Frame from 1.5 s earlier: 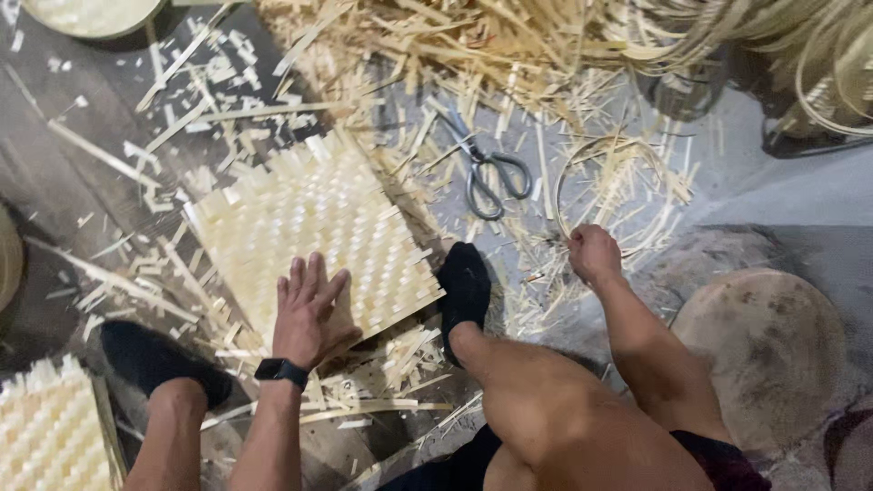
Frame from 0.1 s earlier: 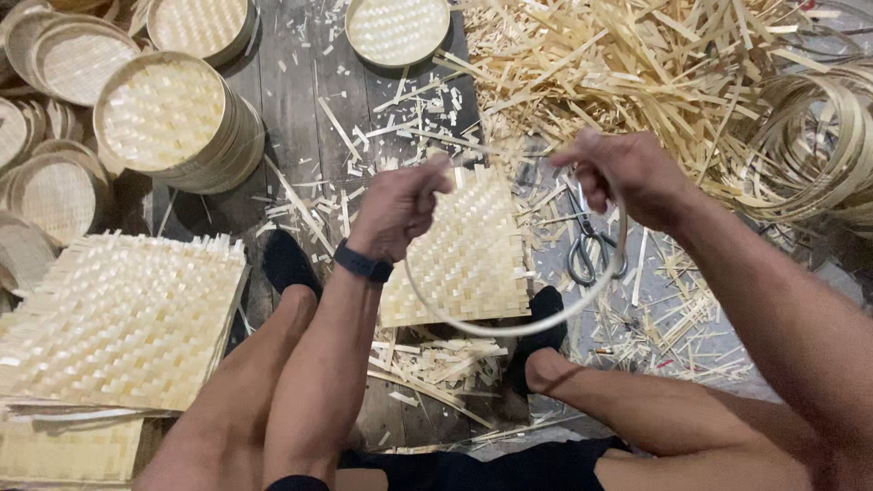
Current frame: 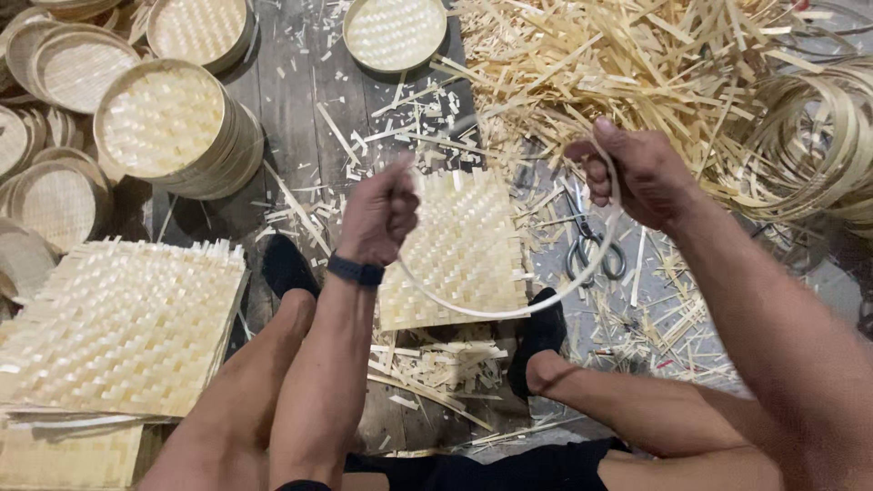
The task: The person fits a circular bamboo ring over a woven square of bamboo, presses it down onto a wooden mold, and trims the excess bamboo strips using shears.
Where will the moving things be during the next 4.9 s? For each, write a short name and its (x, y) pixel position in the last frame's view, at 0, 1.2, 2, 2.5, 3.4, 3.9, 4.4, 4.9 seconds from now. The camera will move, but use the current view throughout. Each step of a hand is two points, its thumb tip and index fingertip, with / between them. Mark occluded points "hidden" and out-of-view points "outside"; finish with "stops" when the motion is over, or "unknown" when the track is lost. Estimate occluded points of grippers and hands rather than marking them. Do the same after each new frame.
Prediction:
woven bamboo sheet: (457, 250) (457, 250) (457, 250) (457, 250) (457, 250) (430, 233) (441, 236) (440, 255)
thin bamboo ring: (507, 225) (442, 200) (436, 256) (439, 252) (438, 260) (438, 250) (444, 254) (441, 260)
left hand: (404, 155)/(403, 189) (343, 202)/(354, 221) (377, 270)/(370, 265) (378, 264)/(372, 259) (379, 273)/(373, 270) (420, 206)/(417, 193) (429, 200)/(427, 200) (433, 204)/(429, 214)
right hand: (600, 123)/(574, 163) (539, 187)/(526, 214) (491, 242)/(495, 232) (494, 237)/(501, 230) (495, 245)/(502, 238) (415, 317)/(414, 273) (424, 285)/(422, 260) (450, 199)/(454, 196)

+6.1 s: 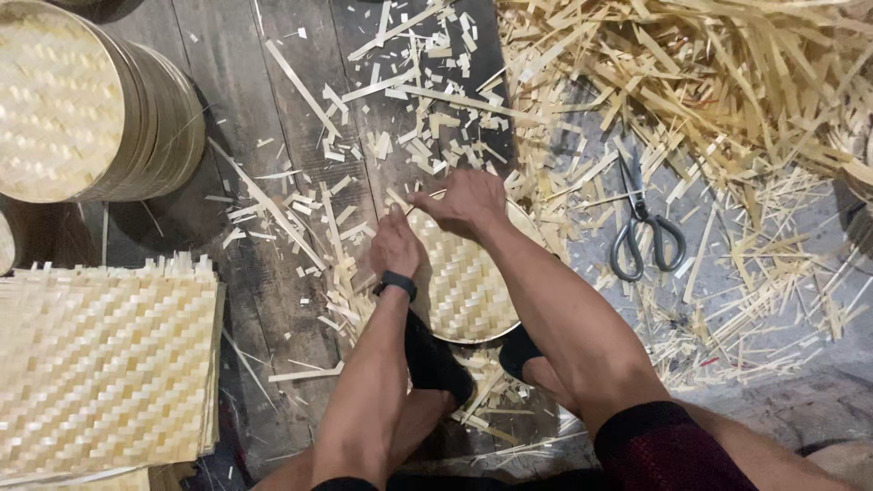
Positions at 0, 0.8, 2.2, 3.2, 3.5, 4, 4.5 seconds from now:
woven bamboo sheet: (464, 270) (466, 222) (469, 276) (476, 273) (476, 272) (483, 280) (474, 286)
thin bamboo ring: (467, 267) (467, 224) (470, 279) (472, 279) (472, 276) (482, 281) (473, 289)
metal shears: (641, 217) (641, 217) (609, 222) (561, 250) (561, 249) (556, 239) (537, 233)
left hand: (396, 209)/(400, 224) (372, 227)/(369, 231) (503, 325)/(479, 233) (513, 263)/(434, 230) (511, 272)/(451, 222) (523, 300)/(487, 225) (510, 314)/(495, 232)
right hand: (407, 201)/(427, 191) (674, 268)/(689, 255) (611, 268)/(640, 239) (562, 267)/(580, 242) (566, 271)/(593, 257) (560, 257)/(582, 240) (553, 245)/(578, 230)

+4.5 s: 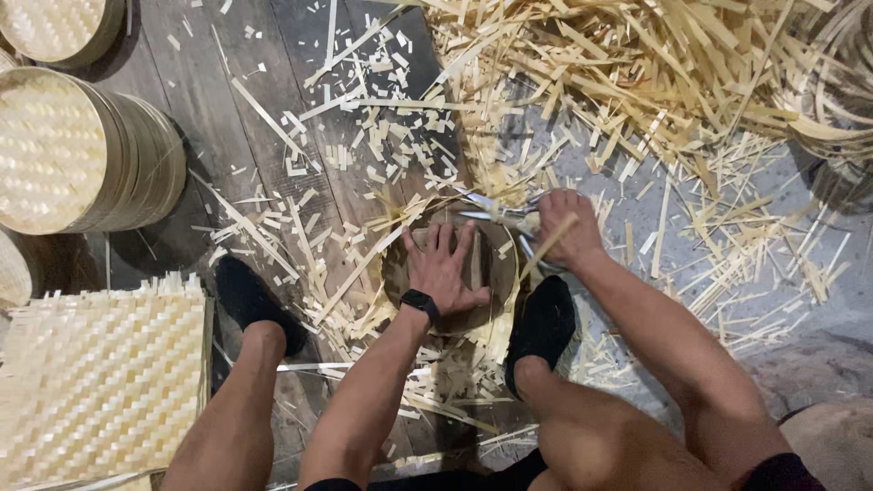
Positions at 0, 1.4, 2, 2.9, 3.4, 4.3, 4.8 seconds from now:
woven bamboo sheet: (453, 270) (448, 277) (443, 273) (442, 276) (438, 278) stops
thin bamboo ring: (452, 273) (450, 278) (443, 276) (442, 277) (438, 279) stops
round wooden mold: (453, 273) (451, 277) (444, 276) (444, 278) (438, 280) stops
left hand: (490, 295)/(467, 218) (465, 310)/(453, 232) (485, 296)/(429, 230) (462, 321)/(463, 243) (485, 292)/(427, 235) (464, 313)/(442, 239) (476, 272)/(411, 234)
right hand: (532, 228)/(556, 211) (537, 236)/(550, 226) (534, 244)/(558, 233) (545, 240)/(559, 235) (525, 246)/(541, 231) (537, 236)/(537, 225) (530, 238)/(547, 229)

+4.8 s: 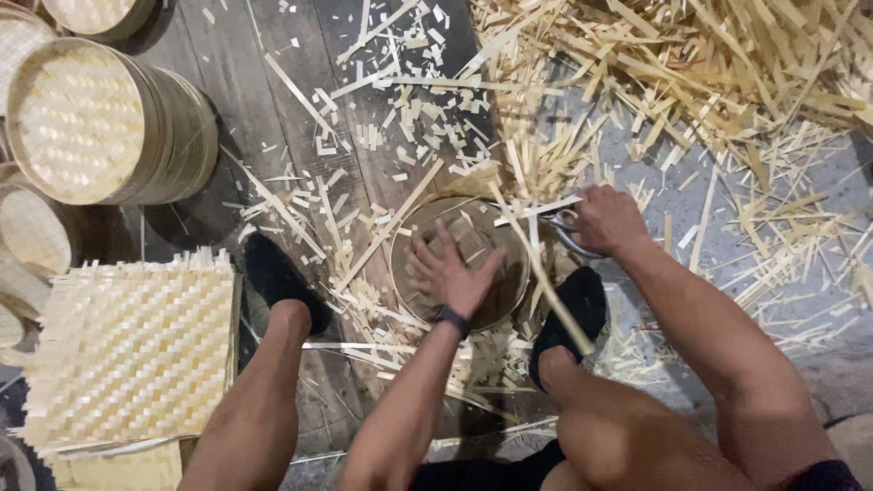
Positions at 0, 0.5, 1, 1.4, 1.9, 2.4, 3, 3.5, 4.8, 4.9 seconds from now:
woven bamboo sheet: (460, 262) (458, 261) (460, 266) (459, 263) (469, 273) (472, 281) (465, 275) (469, 269) (447, 227) (449, 212)
thin bamboo ring: (460, 263) (458, 261) (460, 266) (459, 263) (469, 273) (472, 281) (465, 275) (469, 269) (447, 227) (449, 216)
metal shears: (548, 214) (545, 215) (537, 213) (575, 211) (663, 186) stops
round wooden mold: (460, 263) (460, 263) (460, 266) (459, 264) (470, 280) (470, 280) (465, 276) (466, 271) (451, 230) (462, 233)
left hand: (505, 257)/(440, 215) (502, 279)/(469, 217) (493, 302)/(488, 235) (486, 307)/(496, 241) (484, 209)/(473, 199) (495, 214)/(482, 208) (410, 248)/(401, 244) (401, 285)/(405, 303) (418, 290)/(407, 264) (407, 279)/(397, 241)
right hand: (564, 223)/(583, 215) (554, 228)/(571, 215) (545, 232)/(565, 224) (587, 213)/(580, 193) (550, 245)/(556, 236) (523, 254)/(532, 256) (622, 209)/(628, 205) (528, 263)/(535, 265) (526, 235)/(551, 181) (511, 238)/(531, 167)

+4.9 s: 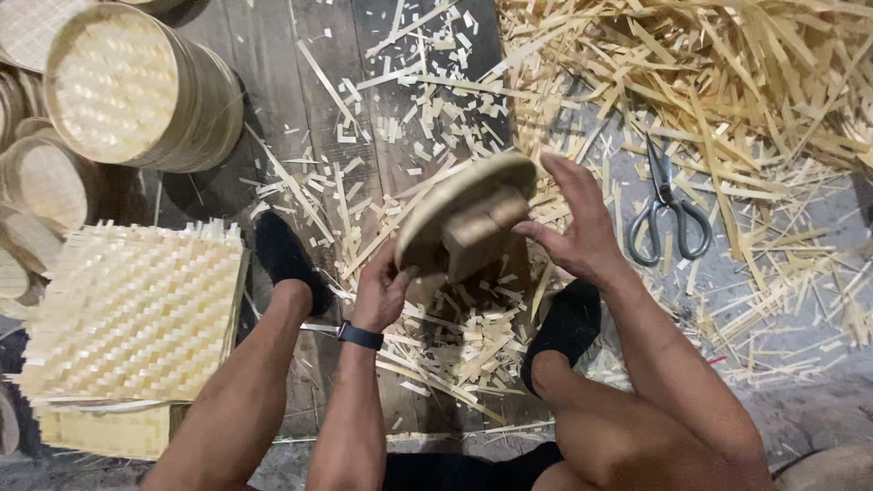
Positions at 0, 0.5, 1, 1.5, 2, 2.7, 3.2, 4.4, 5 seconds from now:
woven bamboo sheet: (464, 207) (470, 244) (484, 218) (496, 198) (508, 195) (353, 218) (440, 232) (412, 192) (89, 112)
thin bamboo ring: (464, 211) (470, 244) (484, 221) (496, 202) (508, 199) (353, 218) (440, 232) (412, 192) (89, 112)
round wooden mold: (475, 228) (476, 264) (490, 243) (505, 220) (514, 223) (498, 236) hidden (452, 254) (452, 254)
left hand: (418, 268)/(412, 232) (457, 254)/(457, 230) (437, 245)/(432, 216) (449, 230)/(449, 204) (482, 200)/(479, 179) (260, 224)/(282, 216) (367, 198)/(375, 196) (407, 286)/(420, 260) (173, 171)/(167, 147)
right hand: (523, 234)/(547, 166) (491, 248)/(478, 225) (497, 296)/(558, 191) (477, 258)/(553, 191) (481, 271)/(546, 196) (548, 252)/(519, 237) (584, 304)/(563, 296) outside/(531, 471) (532, 388)/(526, 396)

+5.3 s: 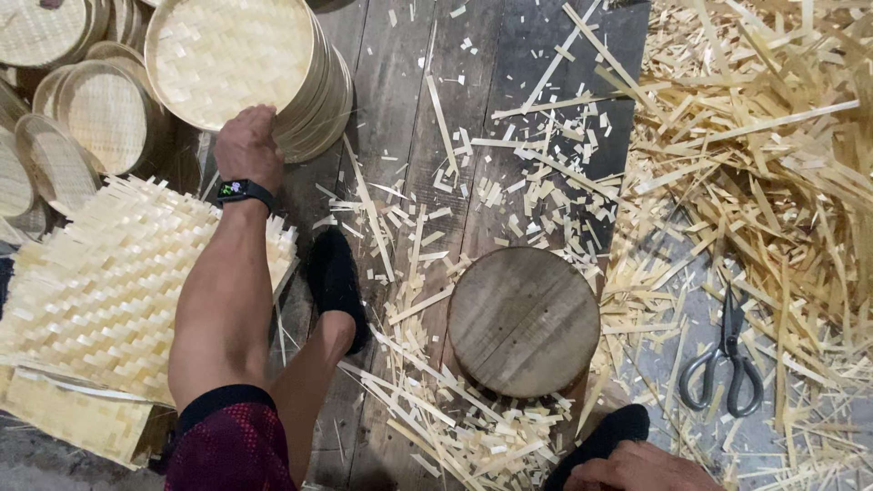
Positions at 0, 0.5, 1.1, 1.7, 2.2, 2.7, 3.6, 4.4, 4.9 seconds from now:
woven bamboo sheet: (134, 293) (134, 293) (139, 294) (131, 280) (466, 281) (532, 316) (497, 287) (503, 275) (496, 270)
left hand: (264, 134)/(274, 109) (263, 137)/(274, 107) (259, 338)/(202, 298) (188, 318)/(179, 320) (365, 404)/(369, 385) (452, 295)/(423, 276) (430, 279)/(417, 274) (441, 268)/(429, 264) (433, 264)/(419, 259)
right hand: (589, 485)/(579, 489) (587, 477)/(585, 464) (620, 467)/(586, 422) (624, 444)/(611, 396) (645, 365)/(622, 342) (583, 335)/(585, 320) (734, 327)/(790, 336) outside outside/(807, 481)

